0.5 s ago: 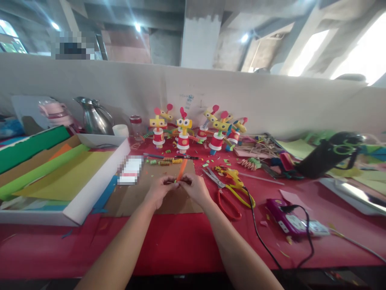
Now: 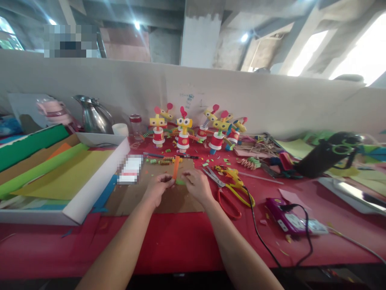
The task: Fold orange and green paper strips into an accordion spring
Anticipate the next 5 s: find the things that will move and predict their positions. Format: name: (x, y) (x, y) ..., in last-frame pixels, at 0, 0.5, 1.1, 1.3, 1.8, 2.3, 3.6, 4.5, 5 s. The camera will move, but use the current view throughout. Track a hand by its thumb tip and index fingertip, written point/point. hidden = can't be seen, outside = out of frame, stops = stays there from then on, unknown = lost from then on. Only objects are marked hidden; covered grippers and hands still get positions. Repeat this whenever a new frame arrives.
right hand: (185, 176)/(184, 174) (177, 177)/(178, 179) (180, 177)/(179, 178) (179, 177)/(179, 178) (178, 178)/(179, 178) (177, 178)/(177, 177) (178, 178)/(177, 177) (179, 177)/(178, 170) (180, 176)/(179, 172)

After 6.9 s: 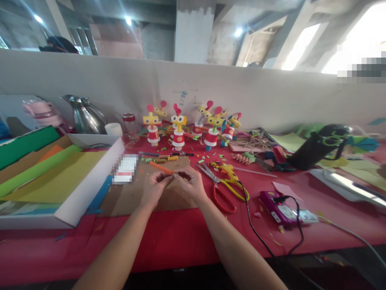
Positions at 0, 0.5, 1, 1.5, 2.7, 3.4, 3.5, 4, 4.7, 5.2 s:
interfolded orange and green paper strips: (170, 172) (170, 175) (177, 170) (172, 171) (165, 183) (159, 197) (159, 195) stops
left hand: (175, 177)/(172, 177) (175, 181)/(170, 169) (172, 176)/(171, 172) (173, 174)/(173, 177) (168, 185)/(166, 185) (163, 195)/(164, 192) (163, 195)/(164, 192) (163, 195)/(165, 195) (165, 195)/(165, 196) (162, 194)/(163, 191)
right hand: (176, 175)/(173, 173) (175, 179)/(174, 178) (180, 171)/(181, 171) (173, 174)/(175, 174) (167, 186)/(169, 186) (161, 202)/(165, 199) (161, 201)/(166, 198) (163, 199)/(167, 197) (163, 199)/(167, 195) (161, 201)/(164, 193)

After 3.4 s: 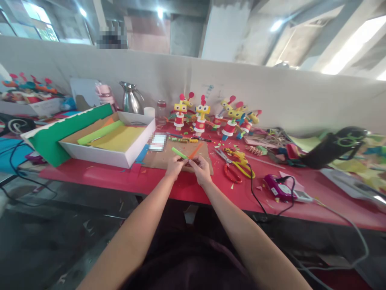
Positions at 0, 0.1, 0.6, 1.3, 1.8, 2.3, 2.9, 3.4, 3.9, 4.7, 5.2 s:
interfolded orange and green paper strips: (187, 158) (187, 157) (190, 157) (189, 156) (188, 156) (190, 156) (193, 155) (193, 156) (195, 154) (195, 156) (197, 157)
right hand: (189, 159)/(191, 160) (190, 159)/(192, 160) (190, 158)/(193, 159) (191, 158)/(193, 158) (189, 160)/(190, 157) (191, 158)/(192, 158) (193, 156)/(193, 156) (193, 156)/(194, 157) (195, 155)/(195, 156) (199, 158)/(196, 156) (199, 159)/(195, 158)

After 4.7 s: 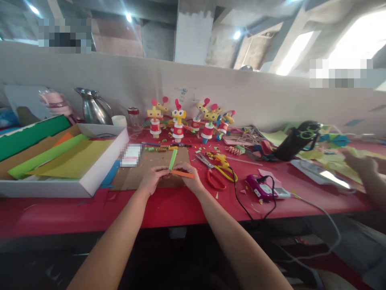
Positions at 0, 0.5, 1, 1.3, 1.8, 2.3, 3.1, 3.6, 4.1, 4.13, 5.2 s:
interfolded orange and green paper strips: (173, 170) (175, 171) (177, 166) (176, 166) (175, 165) (176, 165) (169, 150) (170, 153) (171, 153) (170, 153) (176, 151)
left hand: (171, 170)/(171, 168) (172, 169)/(170, 168) (173, 170)/(171, 167) (174, 173)/(172, 167) (174, 171)/(173, 166) (173, 172)/(172, 165) (169, 152)/(167, 149) (167, 151)/(165, 151) (167, 152)/(168, 150) (167, 152)/(168, 150) (172, 153)/(174, 147)
right hand: (177, 172)/(173, 170) (177, 173)/(172, 172) (175, 170)/(173, 171) (174, 169)/(176, 171) (174, 169)/(177, 170) (174, 168)/(174, 168) (170, 152)/(169, 155) (169, 154)/(167, 156) (171, 155)/(168, 157) (170, 155)/(167, 156) (174, 153)/(174, 161)

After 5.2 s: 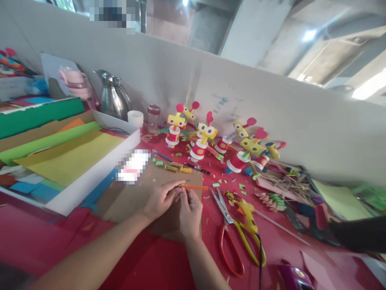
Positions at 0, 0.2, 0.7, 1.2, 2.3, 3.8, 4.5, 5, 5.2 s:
interfolded orange and green paper strips: (187, 187) (187, 186) (183, 184) (184, 185) (178, 192) (177, 187) (182, 187) (182, 183) (182, 183)
left hand: (180, 189)/(186, 181) (180, 190)/(186, 181) (179, 185)/(181, 180) (180, 185)/(183, 179) (181, 189)/(181, 187) (176, 184)/(176, 180) (179, 190)/(180, 180) (181, 192)/(182, 182) (181, 193)/(182, 183)
right hand: (184, 190)/(180, 200) (183, 190)/(180, 199) (180, 185)/(177, 194) (179, 187)/(176, 191) (179, 188)/(179, 185) (183, 191)/(177, 188) (184, 188)/(179, 188) (183, 188)/(184, 188) (182, 188)/(185, 187)

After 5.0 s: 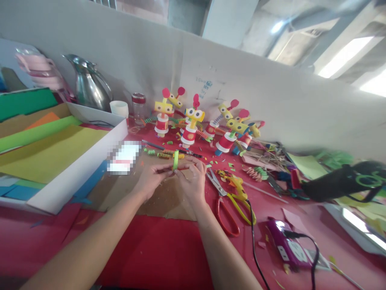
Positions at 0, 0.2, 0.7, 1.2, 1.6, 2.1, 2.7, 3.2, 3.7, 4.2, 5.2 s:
interfolded orange and green paper strips: (176, 164) (177, 165) (177, 168) (177, 167) (177, 168) (176, 175) (178, 171) (176, 173) (176, 173) (177, 172) (172, 168)
left hand: (176, 172)/(176, 164) (176, 173)/(177, 166) (172, 172)/(177, 167) (174, 171)/(174, 166) (174, 172)/(174, 168) (174, 173)/(174, 170) (175, 170)/(177, 167) (175, 169)/(177, 170) (176, 171)/(177, 169) (176, 170)/(177, 168) (171, 165)/(171, 164)
right hand: (178, 169)/(179, 169) (177, 170)/(179, 169) (177, 172)/(177, 172) (176, 172)/(173, 169) (173, 171)/(173, 171) (174, 174)/(172, 175) (177, 170)/(175, 168) (177, 169)/(176, 167) (178, 169)/(177, 168) (178, 169)/(177, 168) (178, 171)/(173, 169)

